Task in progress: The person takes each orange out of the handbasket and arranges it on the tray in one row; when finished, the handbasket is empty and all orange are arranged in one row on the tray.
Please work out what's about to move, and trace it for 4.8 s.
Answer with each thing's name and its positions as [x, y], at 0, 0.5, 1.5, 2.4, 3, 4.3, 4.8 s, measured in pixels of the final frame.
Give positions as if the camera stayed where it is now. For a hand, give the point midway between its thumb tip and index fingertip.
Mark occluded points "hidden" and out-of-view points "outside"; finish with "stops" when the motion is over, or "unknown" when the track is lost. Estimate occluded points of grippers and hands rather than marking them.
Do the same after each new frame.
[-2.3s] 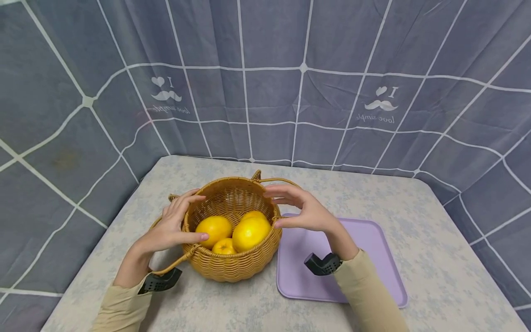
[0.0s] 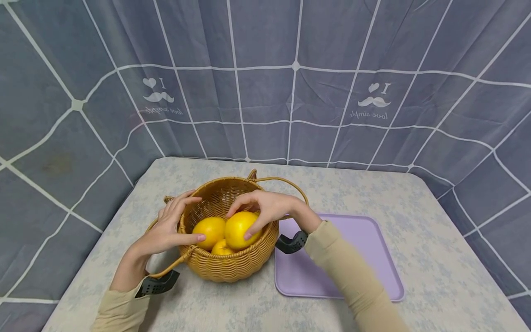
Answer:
yellow orange: [242, 230] [244, 215] [291, 228] [295, 249] [290, 253] [291, 248] [290, 248]
right hand: [233, 227] [240, 206] [292, 218] [296, 238] [290, 240] stops

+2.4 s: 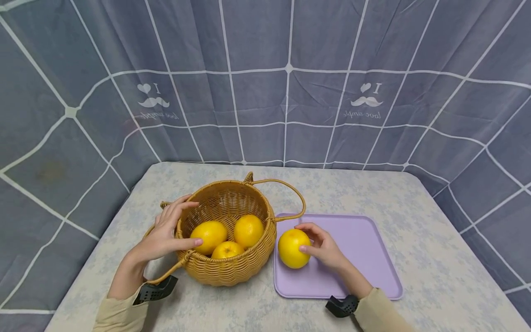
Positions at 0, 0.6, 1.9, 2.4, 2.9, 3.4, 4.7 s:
yellow orange: [295, 248] [289, 252] [290, 247] [290, 248] [290, 248] [290, 248] [288, 259]
right hand: [295, 237] [289, 239] [286, 243] [286, 241] [286, 244] [285, 246] [301, 218]

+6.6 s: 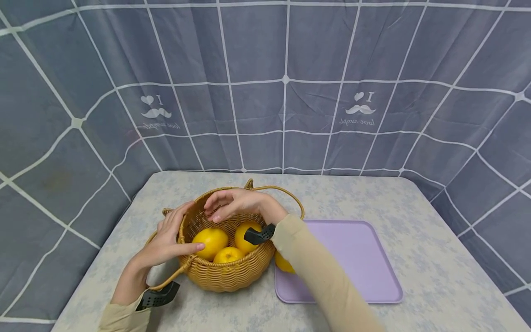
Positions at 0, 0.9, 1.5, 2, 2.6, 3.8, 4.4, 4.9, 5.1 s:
yellow orange: [210, 243] [210, 243] [210, 243] [210, 243] [211, 243] [218, 241] [221, 235] [225, 229] [235, 222]
right hand: [208, 215] [205, 226] [203, 230] [203, 236] [206, 236] [211, 238] [210, 234] [217, 226] [229, 219]

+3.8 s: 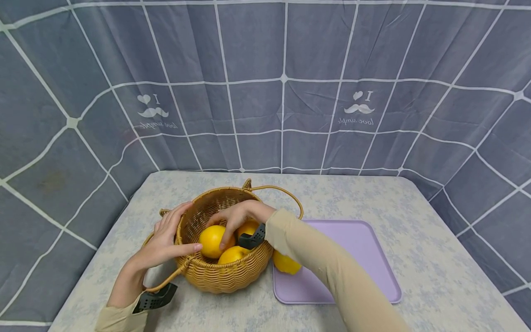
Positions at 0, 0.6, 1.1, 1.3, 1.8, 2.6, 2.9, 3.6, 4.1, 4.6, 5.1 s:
yellow orange: [216, 242] [218, 236] [223, 229] [233, 223] [262, 219] [305, 232] [313, 239] [319, 247] [319, 249] stops
right hand: [209, 239] [207, 235] [215, 227] [226, 219] [258, 214] [303, 229] [311, 236] [319, 245] [316, 248] [314, 251] [314, 247]

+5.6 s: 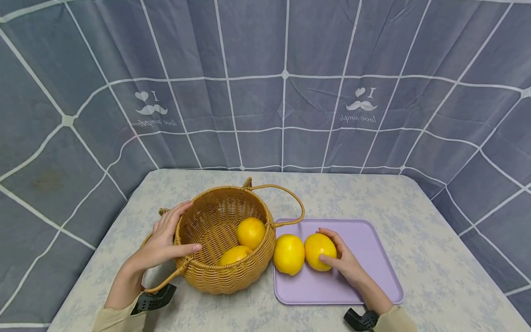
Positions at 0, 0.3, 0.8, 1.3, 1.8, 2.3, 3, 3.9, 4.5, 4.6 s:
right hand: [317, 243] [317, 240] [332, 218] [309, 197] [262, 190] [223, 195] [208, 212] [214, 232] stops

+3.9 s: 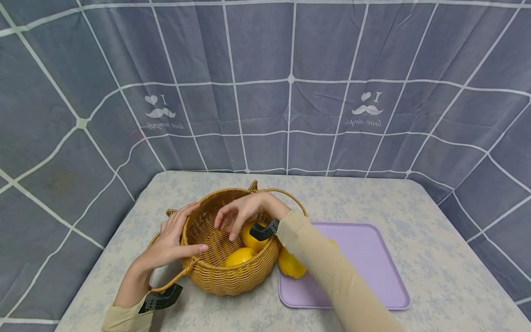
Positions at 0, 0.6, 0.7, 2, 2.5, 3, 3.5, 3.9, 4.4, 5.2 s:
yellow orange: [254, 238] [254, 238] [254, 238] [255, 245] [251, 249] [247, 248] [239, 243] [233, 229] [247, 217] [301, 207]
yellow orange: [241, 257] [241, 257] [241, 257] [232, 260] [227, 260] [223, 261] [214, 257] [210, 237] stops
right hand: [220, 233] [223, 235] [223, 236] [226, 241] [235, 248] [233, 248] [226, 240] [222, 224] [242, 210] [302, 201]

